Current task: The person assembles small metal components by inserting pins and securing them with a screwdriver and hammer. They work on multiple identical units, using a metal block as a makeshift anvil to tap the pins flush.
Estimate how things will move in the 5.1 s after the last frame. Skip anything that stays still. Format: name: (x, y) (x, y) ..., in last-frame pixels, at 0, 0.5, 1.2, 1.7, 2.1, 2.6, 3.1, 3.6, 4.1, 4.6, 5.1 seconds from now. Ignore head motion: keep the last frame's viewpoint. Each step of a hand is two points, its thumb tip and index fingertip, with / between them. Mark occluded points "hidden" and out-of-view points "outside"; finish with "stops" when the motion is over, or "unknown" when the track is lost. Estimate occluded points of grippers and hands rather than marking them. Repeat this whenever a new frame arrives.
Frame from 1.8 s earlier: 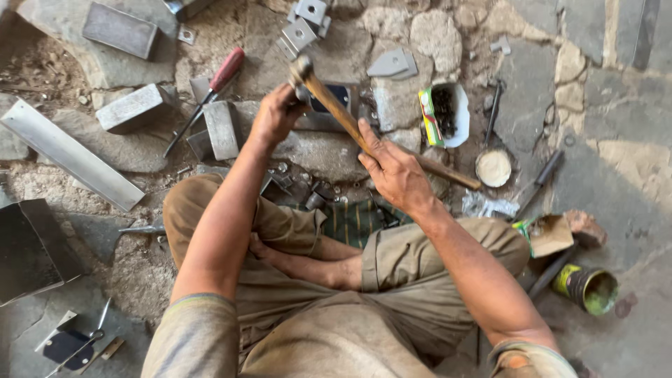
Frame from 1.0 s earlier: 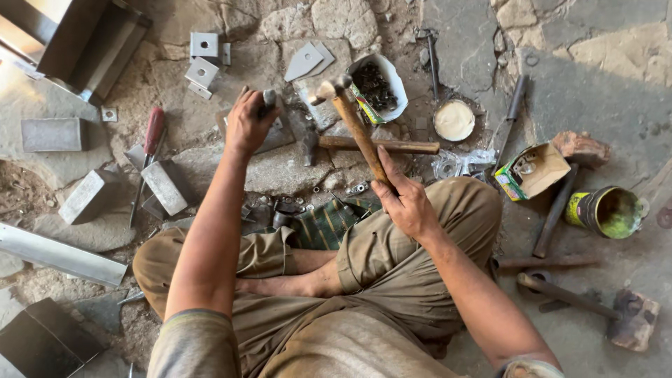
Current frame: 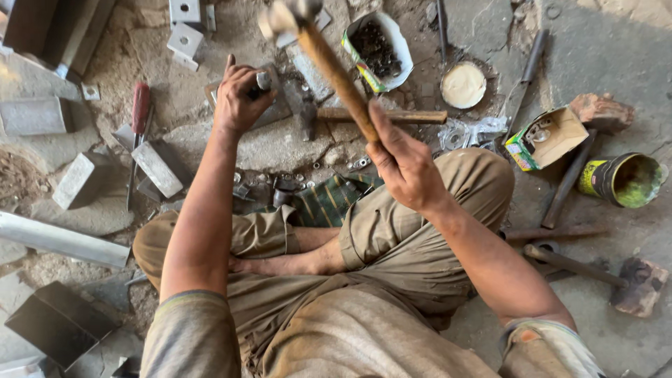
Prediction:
ball-peen hammer with wooden handle: (339, 84) (328, 101) (310, 118) (327, 137) (375, 162) (371, 174) (281, 215) (280, 204) (373, 137) (331, 135) (331, 135)
steel punch: (258, 84) (262, 90) (262, 99) (259, 93) hidden hidden hidden hidden hidden hidden hidden
black lock assembly with metal bracket: (240, 90) (240, 90) (240, 90) (240, 90) (240, 90) (245, 83) (135, 366) outside hidden hidden hidden
left hand: (272, 93)/(265, 76) (278, 97)/(270, 85) (275, 106)/(271, 91) (274, 104)/(270, 82) (275, 157)/(278, 138) (256, 108)/(229, 65) (154, 362)/outside outside unknown
right hand: (369, 151)/(377, 109) (360, 153)/(360, 117) (338, 155)/(330, 123) (367, 172)/(359, 134) (407, 167)/(382, 149) (362, 183)/(353, 155) (275, 177)/(259, 157) (285, 169)/(274, 152) (379, 156)/(377, 152) (551, 120)/(548, 100) (554, 208)/(553, 196)

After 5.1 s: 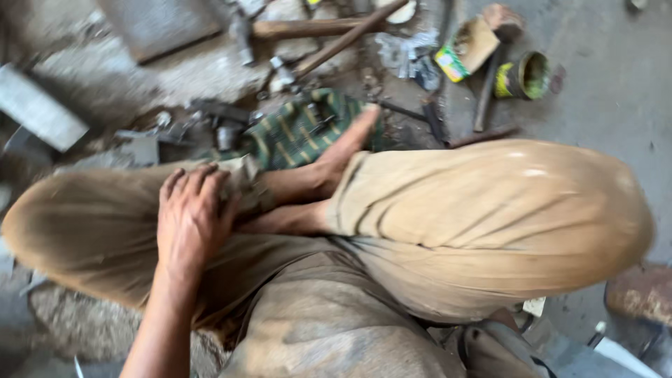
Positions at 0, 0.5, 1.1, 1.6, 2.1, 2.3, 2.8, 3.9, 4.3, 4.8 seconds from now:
long thin silver key: hidden hidden hidden outside outside outside (117, 367) outside outside outside
left hand: (234, 199)/(223, 176) (225, 166)/(213, 152) outside outside outside outside (138, 359)/(129, 371) (163, 365)/outside (160, 376)/outside outside
right hand: (478, 146)/(476, 136) (422, 110)/(418, 100) (354, 70)/(346, 60) (210, 106)/(194, 97) (118, 372)/(107, 371) outside (112, 364)/(126, 359) outside outside outside/(174, 363)

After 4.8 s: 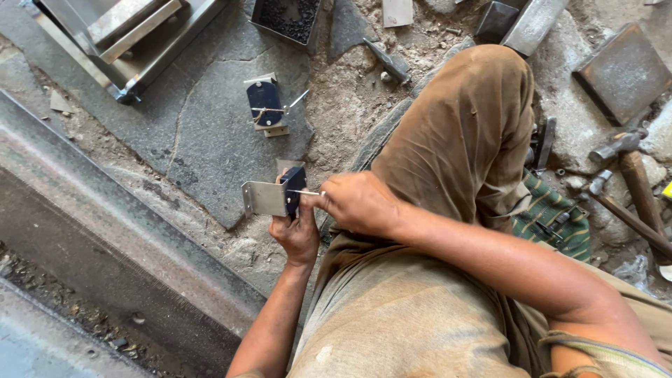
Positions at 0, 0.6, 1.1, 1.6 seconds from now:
black lock assembly with metal bracket: (279, 194) (246, 200) hidden hidden
long thin silver key: (310, 193) (268, 204) hidden hidden
left hand: (302, 194)/(282, 178) (262, 202)/(249, 200) unknown
right hand: (316, 202)/(330, 201) (306, 228)/(307, 193) (394, 219)/(380, 192) (661, 106)/outside

